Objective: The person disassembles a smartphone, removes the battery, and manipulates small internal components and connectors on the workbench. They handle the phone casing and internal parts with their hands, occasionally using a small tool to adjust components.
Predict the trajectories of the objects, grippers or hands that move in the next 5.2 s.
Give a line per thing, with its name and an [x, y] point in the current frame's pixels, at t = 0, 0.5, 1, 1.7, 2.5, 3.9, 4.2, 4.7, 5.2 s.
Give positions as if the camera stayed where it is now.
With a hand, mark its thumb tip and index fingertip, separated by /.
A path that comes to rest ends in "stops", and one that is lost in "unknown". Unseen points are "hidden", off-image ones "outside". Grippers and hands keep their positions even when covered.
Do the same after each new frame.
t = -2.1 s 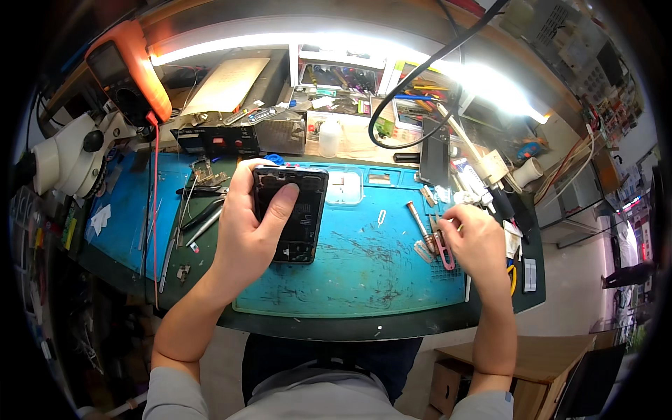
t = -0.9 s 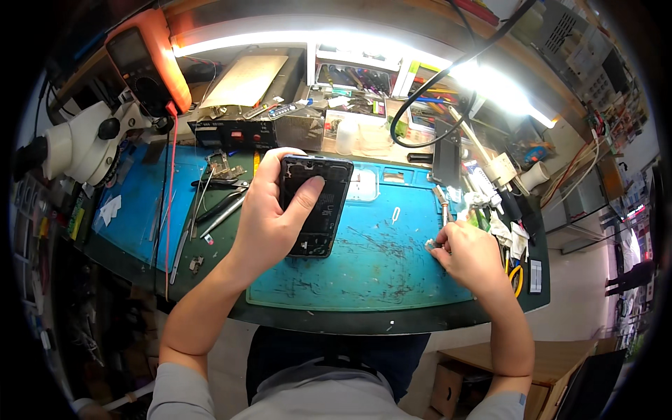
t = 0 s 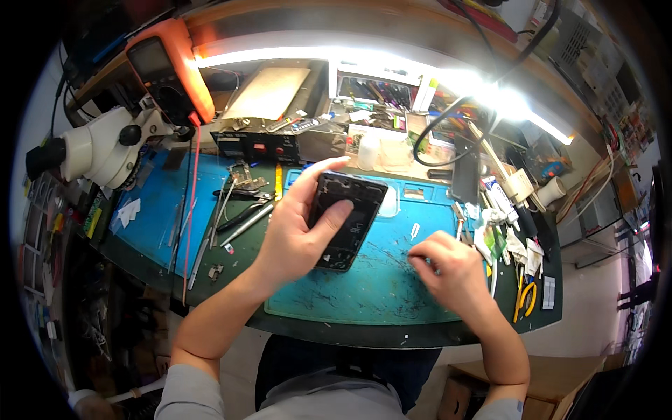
black smartphone with back cover removed: [345, 222] [356, 249] [355, 250] [361, 249] [364, 247] [342, 269] [338, 275] [337, 277] [334, 286]
double-edged razor blade: [430, 264] [412, 256] [395, 260] [405, 243] [405, 240] [366, 276] [363, 282] [360, 287] [353, 304]
left hand: [350, 205]/[346, 164] [356, 245]/[362, 191] [346, 322]/[365, 183] [370, 250]/[368, 223] [373, 251]/[373, 223] [354, 274]/[352, 231] [353, 279]/[348, 237] [349, 283]/[344, 238] [328, 289]/[335, 264]
right hand: [414, 260]/[417, 258] [413, 248]/[415, 240] [399, 260]/[396, 252] [407, 242]/[419, 239] [408, 245]/[419, 242] [383, 289]/[381, 278] [378, 295]/[378, 284] [375, 296]/[375, 287] [370, 313]/[371, 303]

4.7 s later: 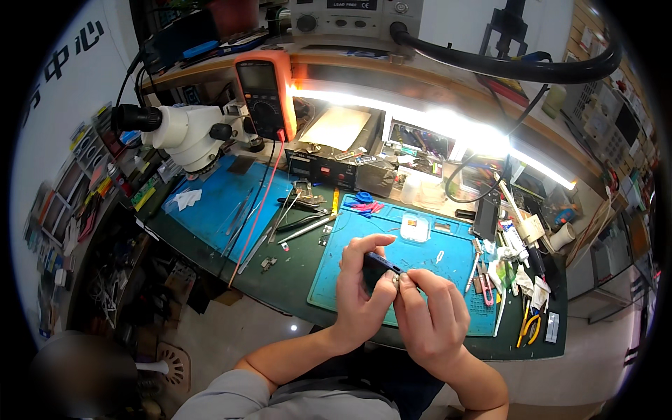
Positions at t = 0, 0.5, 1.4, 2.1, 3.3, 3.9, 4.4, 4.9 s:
black smartphone with back cover removed: [379, 273] [376, 280] [373, 291] [385, 284] [412, 273] [404, 288] [433, 248] [445, 249]
double-edged razor blade: [396, 281] [389, 293] [444, 261] [452, 261] [452, 261] [452, 261] hidden hidden
left hand: [387, 280]/[390, 243] [370, 282]/[380, 261] [396, 355]/[408, 337] [395, 362]/[414, 340] [406, 320]/[434, 276] [405, 298]/[419, 250] [413, 273]/[416, 253] [409, 277]/[420, 242]
right hand: [407, 289]/[409, 278] [402, 301]/[405, 289] [444, 264]/[448, 252] [392, 271]/[364, 277] [414, 324]/[416, 264] [409, 268]/[388, 270] [451, 239]/[441, 237] [466, 223]/[459, 215]

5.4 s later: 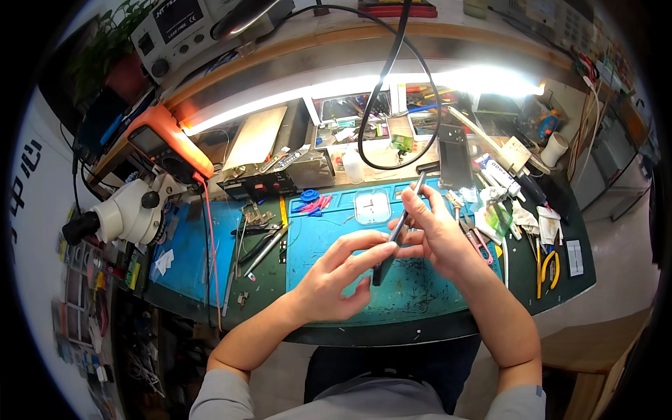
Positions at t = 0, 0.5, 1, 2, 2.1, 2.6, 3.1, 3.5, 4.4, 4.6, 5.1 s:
black smartphone with back cover removed: [398, 231] [396, 230] [391, 230] [397, 224] [398, 224] [400, 221] [397, 223] [393, 226] [423, 234] [423, 236] [405, 251]
left hand: [362, 278]/[394, 245] [362, 282]/[390, 239] [354, 268]/[376, 242] [359, 270]/[375, 246] [361, 269]/[373, 248] [369, 256]/[374, 238] [371, 245]/[380, 230] [374, 239]/[373, 230] [414, 309]/[423, 274] [417, 304]/[429, 277] [412, 287]/[415, 276]
right hand: [407, 190]/[408, 193] [405, 189]/[412, 190] [399, 194]/[414, 196] [385, 214]/[425, 172] [383, 217]/[423, 172] [398, 204]/[416, 169] [404, 194]/[418, 168] [399, 200]/[416, 168] [452, 177]/[401, 166] [452, 177]/[400, 164] [413, 196]/[372, 193]

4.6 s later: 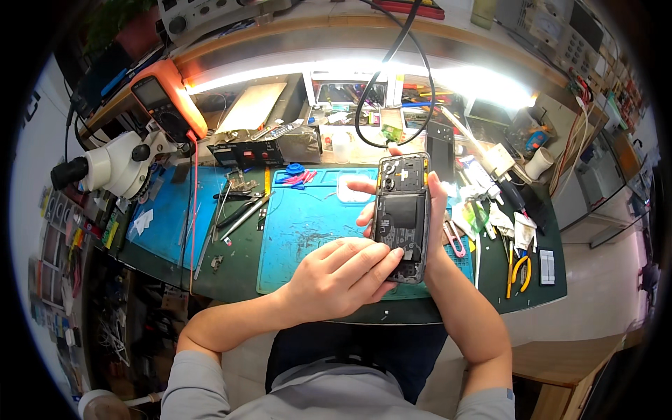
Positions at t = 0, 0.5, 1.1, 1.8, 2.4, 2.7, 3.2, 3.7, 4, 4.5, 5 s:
black smartphone with back cover removed: [400, 218] [381, 230] [378, 236] [379, 239] [359, 270] [331, 254] [330, 247] stops
precision screwdriver: [434, 215] [434, 215] [434, 215] [434, 215] [434, 215] [429, 209] [419, 199] [365, 228] [365, 229] [359, 223] [355, 226]
left hand: [388, 283]/[402, 254] [385, 265]/[389, 253] [385, 259]/[386, 250] [279, 277]/[284, 253] [360, 323]/[403, 265] [354, 287]/[363, 226] [360, 274]/[359, 227] [354, 251]/[370, 242] [356, 251]/[370, 243] [376, 239]/[385, 199] [378, 239]/[385, 195]
right hand: [434, 166]/[386, 149] [395, 178]/[356, 172] [384, 181]/[348, 185] [381, 183]/[333, 187] [340, 219]/[319, 236] [400, 187]/[408, 186] [433, 202]/[435, 174] [375, 229]/[368, 206] [371, 232]/[363, 209] [364, 225]/[354, 196] [379, 222]/[367, 188]

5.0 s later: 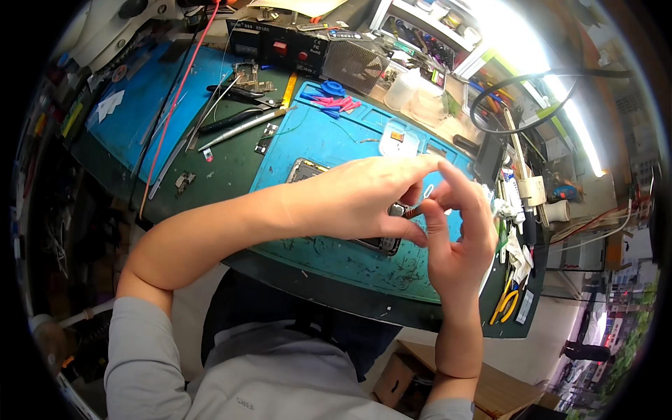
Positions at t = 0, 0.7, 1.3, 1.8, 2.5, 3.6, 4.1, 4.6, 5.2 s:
precision screwdriver: [419, 209] [428, 207] [426, 209] [430, 206] [486, 197] hidden hidden hidden hidden
left hand: [416, 224]/[448, 177] [414, 232]/[441, 190] [416, 238]/[435, 202] [406, 231]/[420, 199] [392, 151]/[399, 142] [359, 205]/[366, 182] [349, 201]/[363, 178] [357, 202]/[367, 183] [355, 199]/[366, 179]
right hand: [428, 206]/[440, 162] [422, 211]/[439, 167] [419, 209]/[443, 162] [423, 206]/[445, 159] [481, 192]/[516, 162] [379, 255]/[403, 174] [378, 256]/[401, 186] [379, 252]/[398, 191] [378, 251]/[395, 194]

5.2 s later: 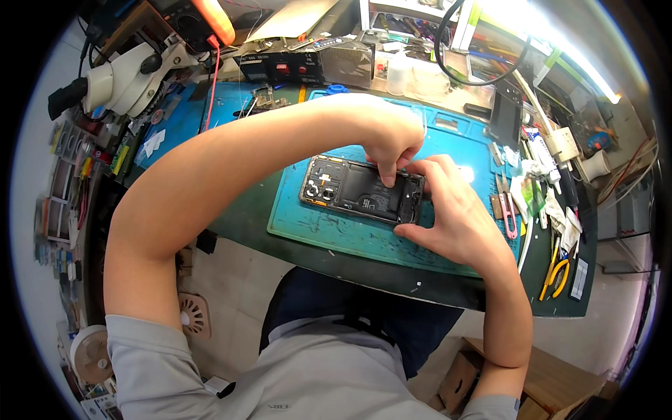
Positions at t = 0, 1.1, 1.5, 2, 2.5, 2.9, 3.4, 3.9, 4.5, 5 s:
left hand: [378, 184]/[387, 165] [366, 181]/[370, 162] [365, 180]/[368, 160] [367, 181]/[369, 161] [369, 230]/[370, 206] [365, 219]/[362, 216] [372, 208]/[370, 200] [373, 202]/[394, 194] stops
right hand: [404, 228]/[409, 169] [405, 227]/[410, 173] [405, 227]/[410, 170] [407, 225]/[412, 169] [407, 224]/[411, 168] [416, 221]/[412, 165] [437, 181]/[421, 159] [432, 181]/[415, 161] [428, 183]/[411, 162] [416, 178]/[410, 163]

